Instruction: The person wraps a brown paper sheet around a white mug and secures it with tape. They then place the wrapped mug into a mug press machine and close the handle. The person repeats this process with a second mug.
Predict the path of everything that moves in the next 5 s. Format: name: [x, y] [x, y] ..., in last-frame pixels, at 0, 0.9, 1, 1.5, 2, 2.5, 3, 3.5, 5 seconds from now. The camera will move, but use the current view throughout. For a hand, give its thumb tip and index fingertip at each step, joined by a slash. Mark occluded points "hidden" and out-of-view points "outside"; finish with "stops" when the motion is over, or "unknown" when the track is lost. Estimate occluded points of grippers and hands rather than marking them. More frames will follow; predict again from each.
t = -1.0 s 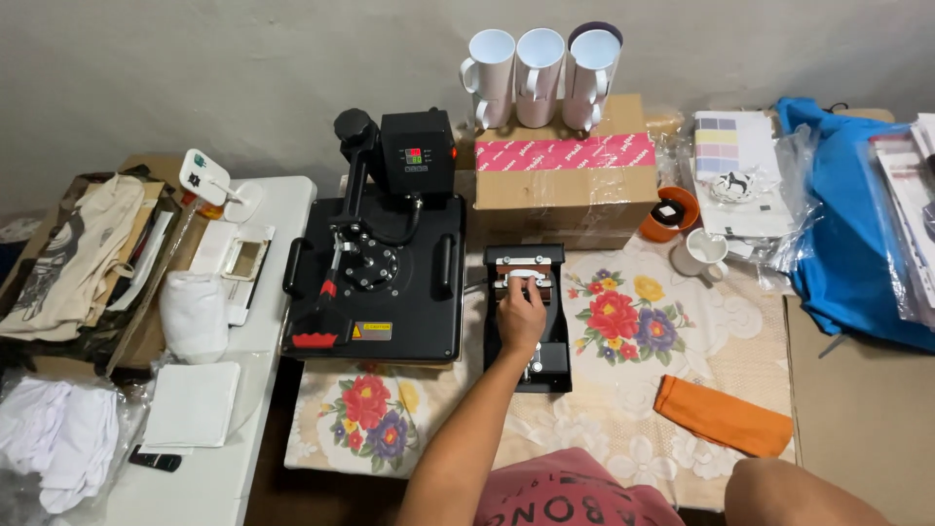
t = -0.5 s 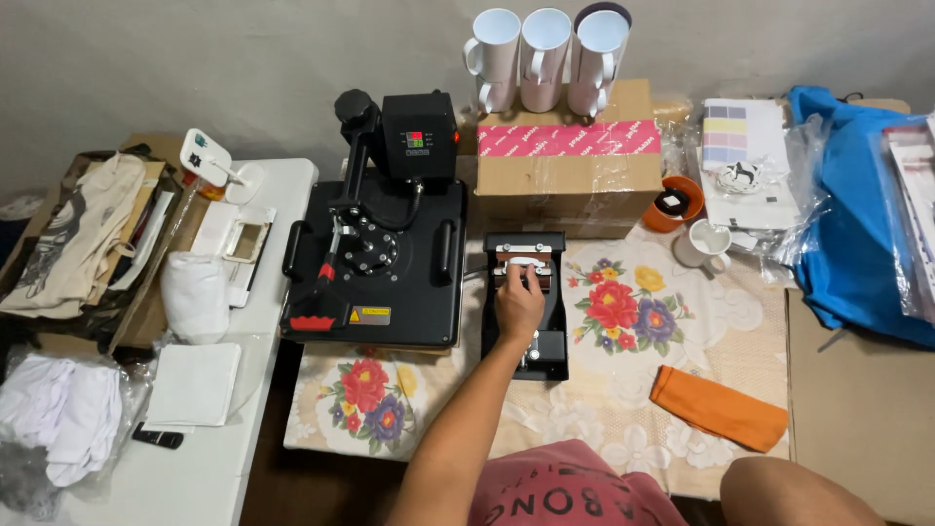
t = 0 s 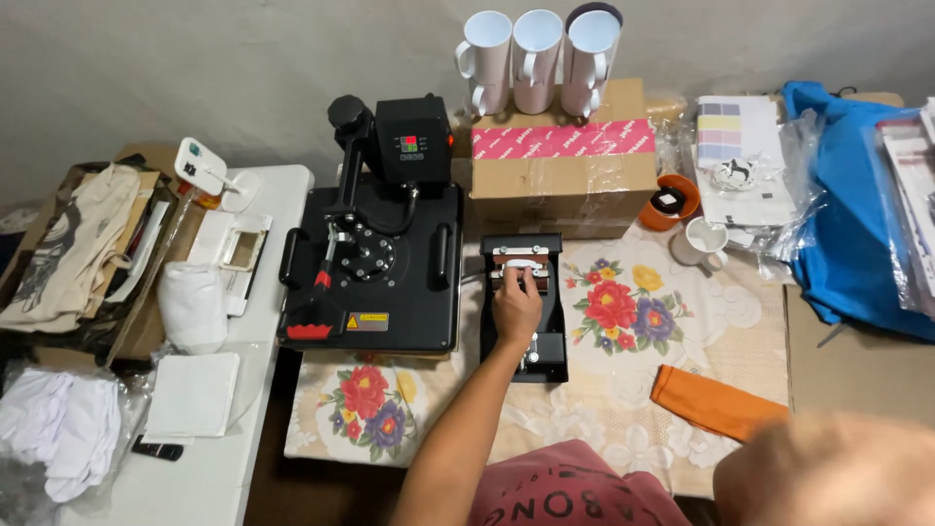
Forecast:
white mug with dark paper wrap: [592, 44] [592, 44] [596, 45] [590, 85] [599, 206] [605, 297] [598, 326] [595, 339] [602, 336]
left hand: [528, 269]/[521, 282] [534, 275]/[528, 284] [535, 275]/[528, 285] [534, 276]/[529, 286] [556, 287]/[514, 245] [572, 333]/[556, 269] [588, 355]/[588, 284] [586, 349]/[589, 310] [596, 352]/[599, 315]
right hand: [706, 522]/outside [586, 101]/[614, 82] [588, 94]/[613, 77] [607, 116]/[617, 111] [639, 236]/[642, 225] [650, 324]/[650, 322] [643, 340]/[641, 338] [640, 333]/[635, 331] [623, 364]/[640, 358]

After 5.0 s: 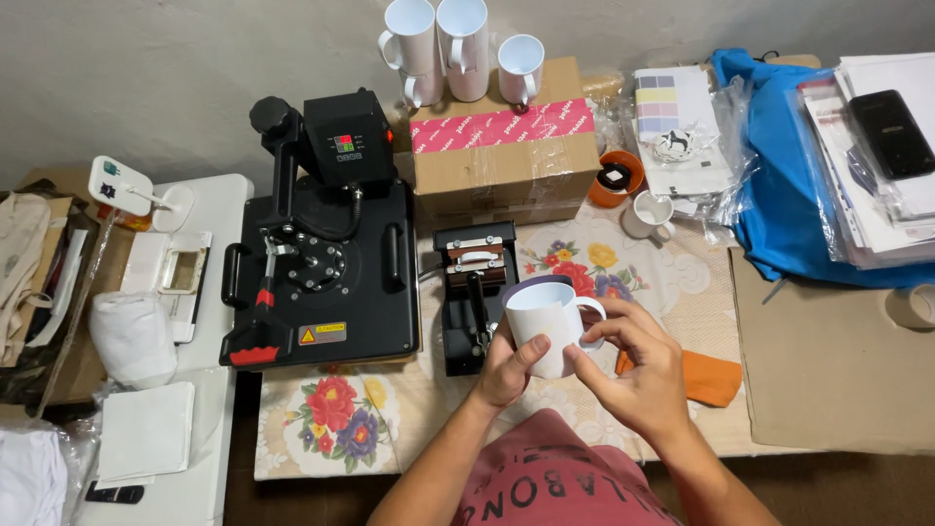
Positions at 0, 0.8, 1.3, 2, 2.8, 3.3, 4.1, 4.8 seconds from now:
white mug with dark paper wrap: [544, 326] [545, 325] [538, 330] [538, 334] [534, 322] [535, 315] [557, 253] [560, 120]
left hand: [545, 339]/[548, 300] [562, 336]/[552, 297] [555, 351]/[550, 306] [551, 353]/[549, 310] [544, 329]/[540, 294] [551, 315]/[542, 288] [560, 317]/[510, 264] [498, 327]/[465, 307]
right hand: [570, 350]/[586, 341] [579, 346]/[582, 346] [568, 367]/[572, 360] [570, 370]/[584, 366] [568, 351]/[597, 302] [557, 336]/[573, 305] [564, 279]/[592, 275] [559, 170]/[578, 151]

